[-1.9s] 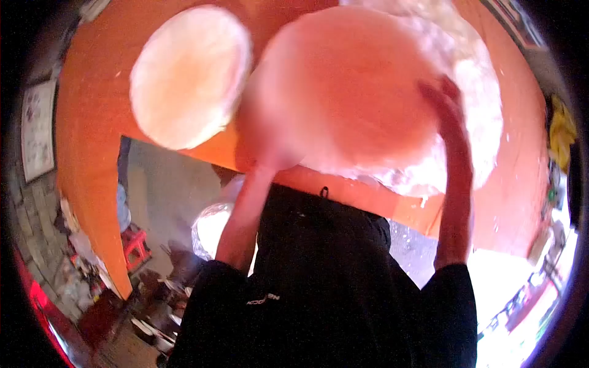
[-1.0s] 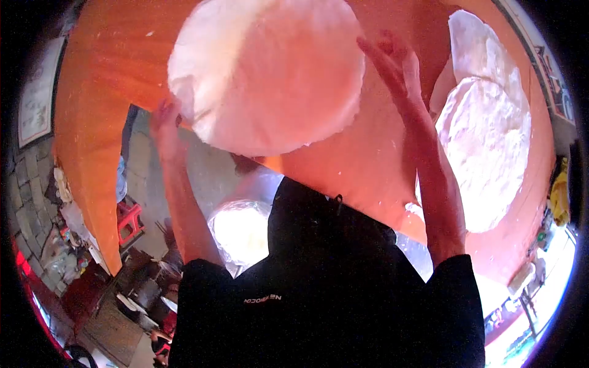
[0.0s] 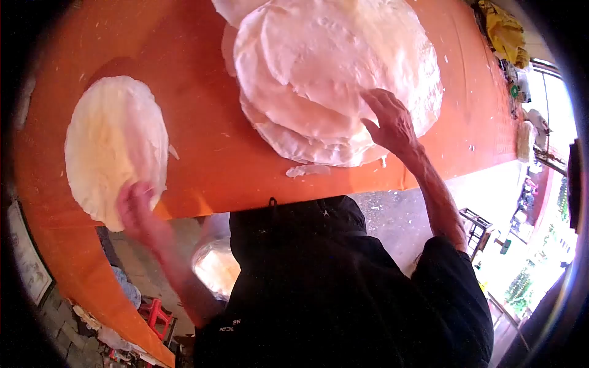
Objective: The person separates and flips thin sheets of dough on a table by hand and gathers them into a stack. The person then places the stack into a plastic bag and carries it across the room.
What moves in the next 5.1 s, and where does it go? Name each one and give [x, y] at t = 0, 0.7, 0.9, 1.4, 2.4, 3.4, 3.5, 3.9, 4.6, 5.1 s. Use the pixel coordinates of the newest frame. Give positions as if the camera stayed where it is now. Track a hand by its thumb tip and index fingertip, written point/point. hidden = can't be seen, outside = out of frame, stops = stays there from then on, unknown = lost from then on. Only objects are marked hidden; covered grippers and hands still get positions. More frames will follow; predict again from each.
bunch of thin round dough sheets: [345, 60] [402, 44] [347, 64] [339, 71] [362, 39] [391, 28] [340, 61] [336, 61] [333, 57] [418, 38]
left hand: [137, 191]/[132, 183] [291, 135]/[287, 131] [294, 133]/[292, 128] [305, 121]/[302, 106] [308, 106]/[303, 97] [277, 116]/[293, 95] [275, 115]/[294, 95] [283, 104]/[296, 84] [301, 92]/[292, 80] [298, 111]/[292, 99]
right hand: [367, 119]/[366, 93] [440, 75]/[437, 65] [372, 112]/[365, 108] [352, 130]/[351, 110] [408, 61]/[412, 58] [393, 71]/[390, 72] [359, 99]/[359, 100] [354, 95]/[355, 97] [333, 117]/[332, 96] [472, 16]/[472, 15]

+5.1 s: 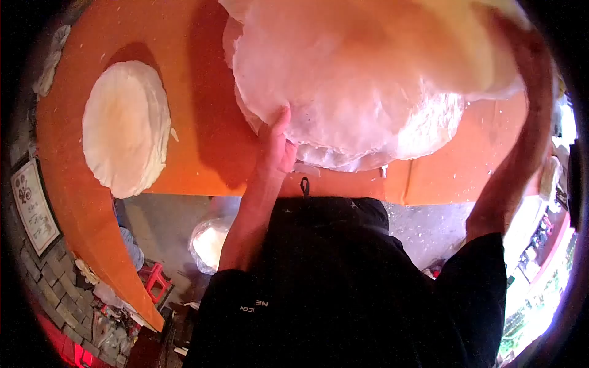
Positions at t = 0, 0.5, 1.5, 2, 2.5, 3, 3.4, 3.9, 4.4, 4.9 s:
bunch of thin round dough sheets: [433, 37] [326, 51] [468, 35] [499, 62] [406, 79] [411, 68] [483, 86] [391, 89] [405, 69] [505, 83]
left hand: [286, 107]/[286, 94] [262, 109]/[286, 96] [343, 124]/[343, 121] [350, 117]/[350, 120] [361, 111]/[365, 99] [379, 107]/[385, 101] [340, 120]/[351, 119] [331, 116]/[357, 118] [313, 85]/[339, 89] [295, 31]/[303, 32]
right hand: [495, 13]/[497, 14] [333, 114]/[333, 114] [431, 85]/[429, 77] [513, 75]/[523, 86] [419, 130]/[416, 121] [427, 125]/[431, 117] [492, 143]/[493, 127] [391, 159]/[393, 145] [433, 153]/[430, 144] unknown

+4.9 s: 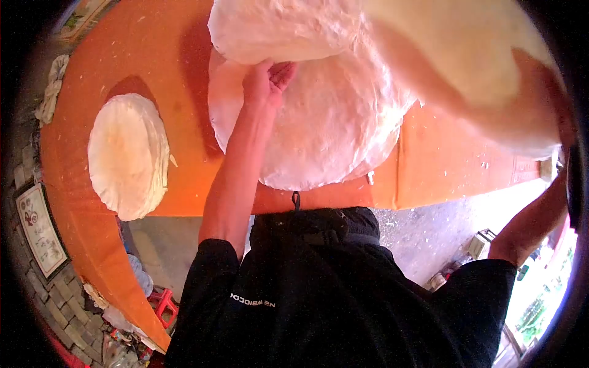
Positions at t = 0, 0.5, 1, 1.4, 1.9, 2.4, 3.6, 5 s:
bunch of thin round dough sheets: [465, 64] [325, 61] [302, 90] [305, 68] [282, 129] [282, 141] [263, 126] [129, 161]
left hand: [269, 58]/[277, 57] [353, 157]/[361, 168] [370, 167]/[368, 167] [346, 182]/[344, 180] [242, 182]/[247, 171] [212, 185]/[234, 164] [185, 171]/[197, 157] [101, 197]/[100, 190]
right hand: [537, 68]/[539, 67] [353, 115]/[361, 116] [297, 161]/[302, 149] [341, 138]/[323, 122] [300, 202]/[292, 188] [291, 216]/[286, 186] [342, 84]/[338, 78] [135, 132]/[144, 130]

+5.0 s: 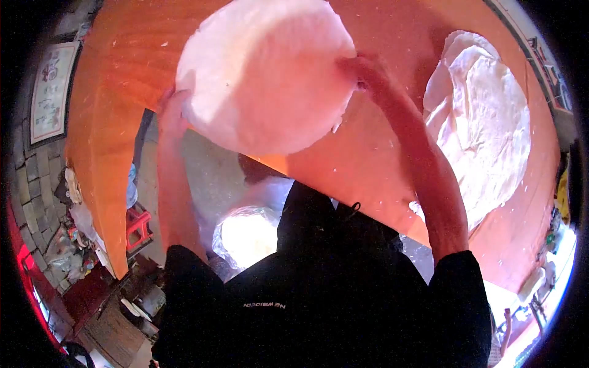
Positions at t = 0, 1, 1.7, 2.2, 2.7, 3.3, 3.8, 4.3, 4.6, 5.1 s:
bunch of thin round dough sheets: [267, 75] [259, 70] [300, 78] stops
bunch of thin round dough sheets: hidden [492, 131] [520, 137] [494, 164] [495, 166] [497, 168] [490, 160] [485, 154] [506, 162] [545, 179]
left hand: [185, 90]/[185, 79] [193, 104]/[204, 99] [426, 195]/[424, 188] [466, 186]/[460, 166] [475, 189]/[469, 168] [476, 197]/[474, 180] [477, 202]/[474, 180] [473, 197]/[470, 178] [447, 188]/[444, 177] [431, 181]/[429, 174]
right hand: [339, 63]/[338, 66] [481, 166]/[498, 155] [537, 171]/[538, 165] [471, 214]/[480, 199] [479, 205]/[486, 195] [481, 203]/[487, 189] [473, 201]/[482, 185] [484, 190]/[485, 179] [521, 177]/[518, 171] unknown

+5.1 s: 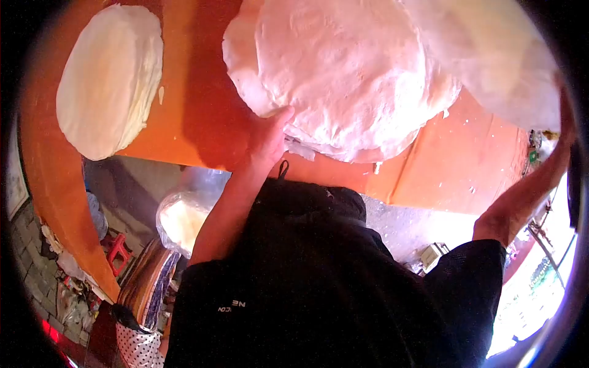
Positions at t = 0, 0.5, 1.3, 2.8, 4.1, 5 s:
bunch of thin round dough sheets: [492, 55] [364, 53] [352, 59] [386, 53] [329, 42] [364, 63]
left hand: [291, 106]/[291, 100] [285, 116]/[294, 102] [304, 108]/[303, 99] [288, 112]/[295, 101] [268, 80]/[306, 70] [313, 113]/[313, 112]

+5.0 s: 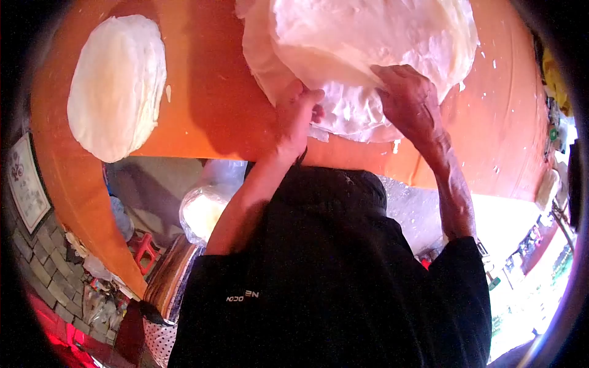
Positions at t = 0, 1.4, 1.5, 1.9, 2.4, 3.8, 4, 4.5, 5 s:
bunch of thin round dough sheets: [364, 35] [380, 35] [380, 34] [380, 37] [381, 33] [508, 77] [354, 50] [333, 52] [249, 104]
left hand: [319, 92]/[319, 91] [331, 85]/[328, 87] [332, 81]/[329, 85] [331, 72]/[327, 76] [330, 59]/[330, 57] [288, 99]/[280, 91] [290, 113]/[281, 105] [290, 115]/[280, 114] [220, 99]/[225, 85]
right hand: [386, 85]/[378, 75] [396, 71]/[387, 58] [385, 74]/[381, 59] [375, 81]/[378, 60] [365, 73]/[368, 56] [500, 73]/[499, 69] [335, 107]/[337, 107] [294, 141]/[303, 102] [288, 118]/[273, 75]

